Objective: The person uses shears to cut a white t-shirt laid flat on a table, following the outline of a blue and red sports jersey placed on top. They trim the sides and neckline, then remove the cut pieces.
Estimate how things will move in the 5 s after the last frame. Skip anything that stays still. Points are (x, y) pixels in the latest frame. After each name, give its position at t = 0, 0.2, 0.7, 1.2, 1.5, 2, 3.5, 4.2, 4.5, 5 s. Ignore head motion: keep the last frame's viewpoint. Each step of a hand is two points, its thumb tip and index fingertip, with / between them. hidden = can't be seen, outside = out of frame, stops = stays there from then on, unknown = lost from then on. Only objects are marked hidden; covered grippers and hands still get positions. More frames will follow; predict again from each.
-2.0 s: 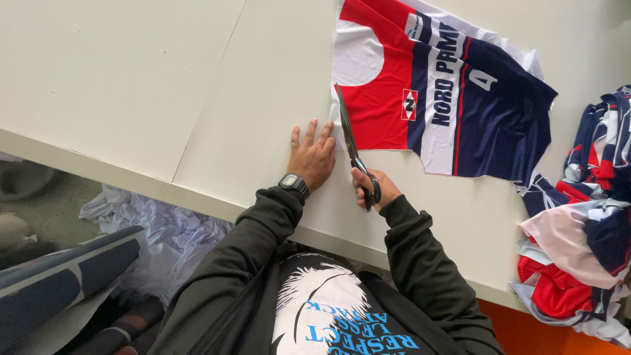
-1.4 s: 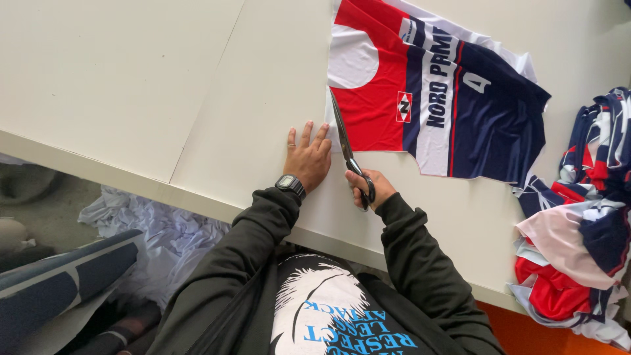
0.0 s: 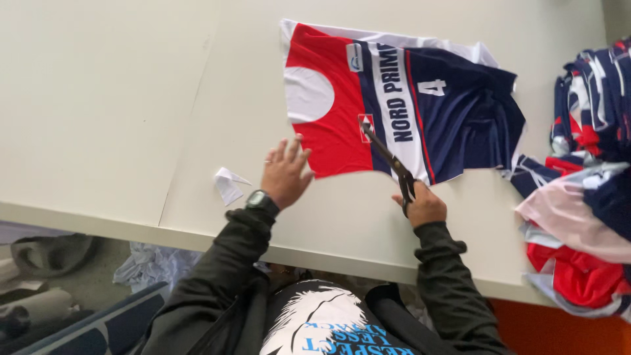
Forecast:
black tailor's shears: (396, 165) (431, 201) (447, 186) (383, 63) (355, 143) (375, 167) (371, 260) stops
red, white and navy jersey panel: (396, 97) (402, 135) (420, 148) (331, 72) (330, 77) (360, 110) stops
rounded white fabric piece: (308, 95) (319, 151) (337, 187) (297, 162) (350, 179) stops
left hand: (310, 176)/(305, 151) (342, 211)/(341, 186) (347, 108)/(345, 82) (227, 103)/(219, 91) (215, 193)/(211, 184) (249, 180)/(245, 163) (333, 179)/(328, 158) stops
right hand: (393, 198)/(414, 189) (429, 225)/(447, 213) (442, 210)/(467, 203) (388, 106)/(407, 90) (357, 160)/(375, 143) (379, 193)/(397, 175) (368, 279)/(359, 294) (367, 274)/(361, 289) stops

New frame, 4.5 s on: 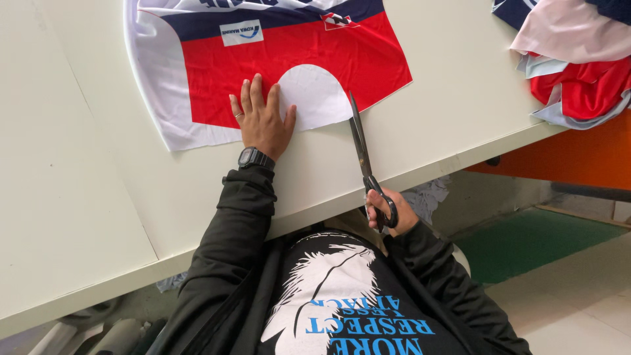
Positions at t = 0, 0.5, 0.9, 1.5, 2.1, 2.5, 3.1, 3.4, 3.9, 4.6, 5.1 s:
black tailor's shears: (367, 171) (365, 170) (365, 170) (369, 171) (366, 173) (372, 172) (378, 167) (380, 167) (375, 161) (380, 157) (386, 137)
left hand: (291, 108)/(275, 87) (291, 107)/(274, 85) (290, 107)/(273, 85) (288, 107)/(271, 85) (287, 106)/(270, 86) (287, 106)/(270, 86) (329, 121)/(303, 92) (329, 121)/(303, 94) (328, 121)/(302, 94) (328, 122)/(302, 95) (332, 118)/(299, 94)
right hand: (372, 190)/(369, 206) (370, 189)/(367, 205) (367, 189)/(371, 206) (375, 190)/(377, 207) (371, 193)/(373, 208) (372, 192)/(379, 207) (387, 188)/(388, 203) (386, 186)/(390, 201) (378, 179)/(388, 196) (382, 179)/(393, 191) (393, 156)/(405, 170)

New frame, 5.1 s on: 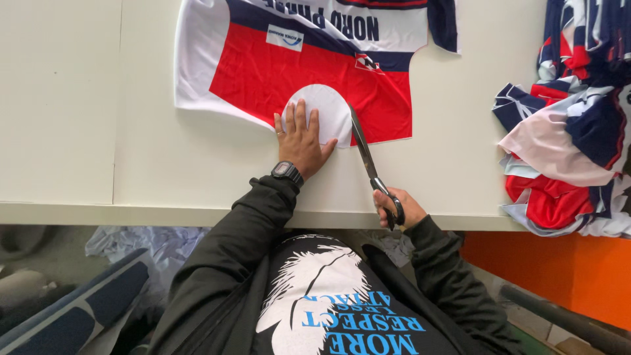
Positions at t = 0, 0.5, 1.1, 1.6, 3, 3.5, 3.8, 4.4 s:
black tailor's shears: (373, 174) (379, 170) (382, 166) (387, 161) (383, 130) (388, 116) (385, 108) (390, 99)
left hand: (332, 141)/(313, 109) (333, 143)/(313, 112) (331, 142)/(312, 112) (329, 142)/(308, 111) (331, 130)/(294, 104) (331, 125)/(289, 102) stops
right hand: (375, 191)/(379, 208) (384, 185)/(389, 201) (386, 184)/(393, 195) (391, 182)/(402, 189) (394, 148)/(405, 154) (402, 128)/(418, 134) (399, 121)/(414, 124) (405, 109)/(418, 112)

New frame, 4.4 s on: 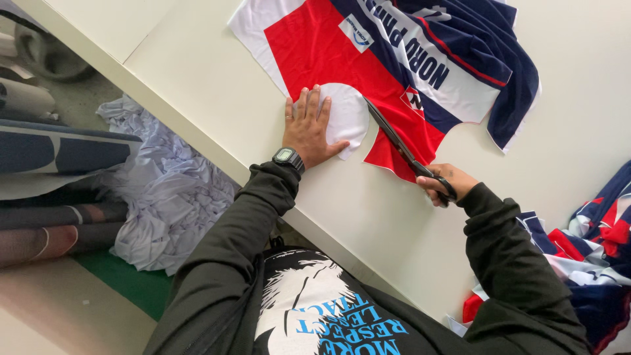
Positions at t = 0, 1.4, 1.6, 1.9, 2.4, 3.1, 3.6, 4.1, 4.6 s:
black tailor's shears: (410, 160) (464, 139) (485, 52) (453, 110) (455, 221) (361, 205) (364, 194) (364, 193) (368, 193)
red, white and navy jersey panel: (410, 43) (410, 43) (413, 32) (422, 53) (469, 134) (427, 151) stops
left hand: (345, 143)/(326, 98) (343, 140)/(324, 95) (326, 71)/(291, 38) (338, 36)/outside (387, 79)/(399, 39) (335, 137)/(335, 106) stops
right hand: (417, 178)/(425, 187) (476, 157)/(481, 164) (458, 92)/(490, 86) (432, 144)/(472, 133) (412, 234)/(441, 239) (353, 230)/(347, 238) (356, 213)/(350, 226) (356, 210)/(352, 225) (362, 212)/(361, 226)

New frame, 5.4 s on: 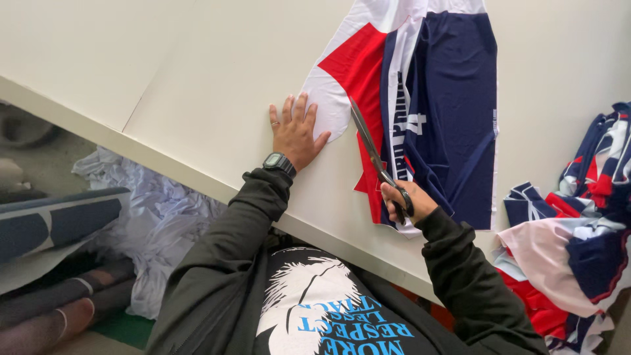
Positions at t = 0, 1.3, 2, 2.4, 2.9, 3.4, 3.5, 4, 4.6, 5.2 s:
black tailor's shears: (378, 164) (386, 150) (393, 136) (388, 131) (390, 131) (383, 117) (381, 115) (382, 114) (381, 106) (375, 99)
right hand: (384, 184)/(387, 199) (389, 170)/(398, 179) (403, 150)/(413, 161) (396, 145)/(411, 157) (399, 146)/(410, 154) (392, 127)/(405, 139) (391, 126)/(404, 136) (391, 125)/(404, 135) (396, 116)/(405, 127) (390, 107)/(399, 116)

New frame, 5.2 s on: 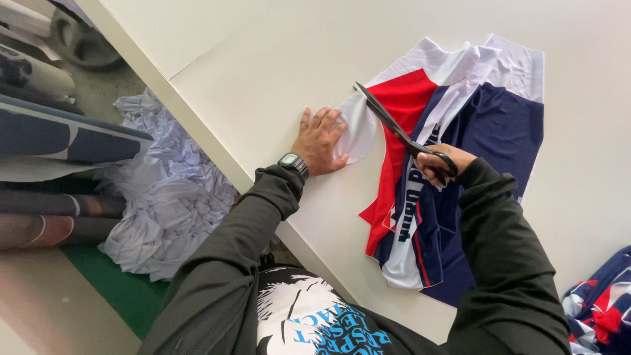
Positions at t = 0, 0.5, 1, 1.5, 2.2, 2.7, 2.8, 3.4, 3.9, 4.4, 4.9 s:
black tailor's shears: (407, 142) (406, 137) (406, 135) (444, 169) (473, 284) (541, 194) (557, 181) (469, 220) (454, 246) (453, 248) (421, 270)
red, white and navy jersey panel: (434, 146) (434, 146) (434, 146) (434, 146) (493, 251) (532, 175) (523, 168) (532, 191) (532, 191) (514, 197) (504, 205)
rounded white fabric piece: (356, 127) (356, 127) (355, 127) (251, 142) hidden hidden hidden hidden hidden hidden hidden
left hand: (342, 157)/(343, 125) (341, 158)/(341, 125) (340, 158)/(340, 125) (257, 134)/(242, 130) (400, 180)/(396, 161) (451, 105)/(465, 74) (453, 87)/(464, 57) (398, 120)/(395, 104) (353, 39)/(364, 33) (374, 190)/(391, 177) (359, 220)/(362, 207)
right hand: (419, 156)/(424, 167) (418, 151)/(423, 161) (417, 151)/(426, 159) (419, 210)/(442, 199) (437, 294)/(466, 307) (504, 209)/(543, 218) (520, 201)/(557, 211) (434, 232)/(470, 242) (420, 260)/(453, 268) (418, 260)/(453, 270) (393, 299)/(409, 292)

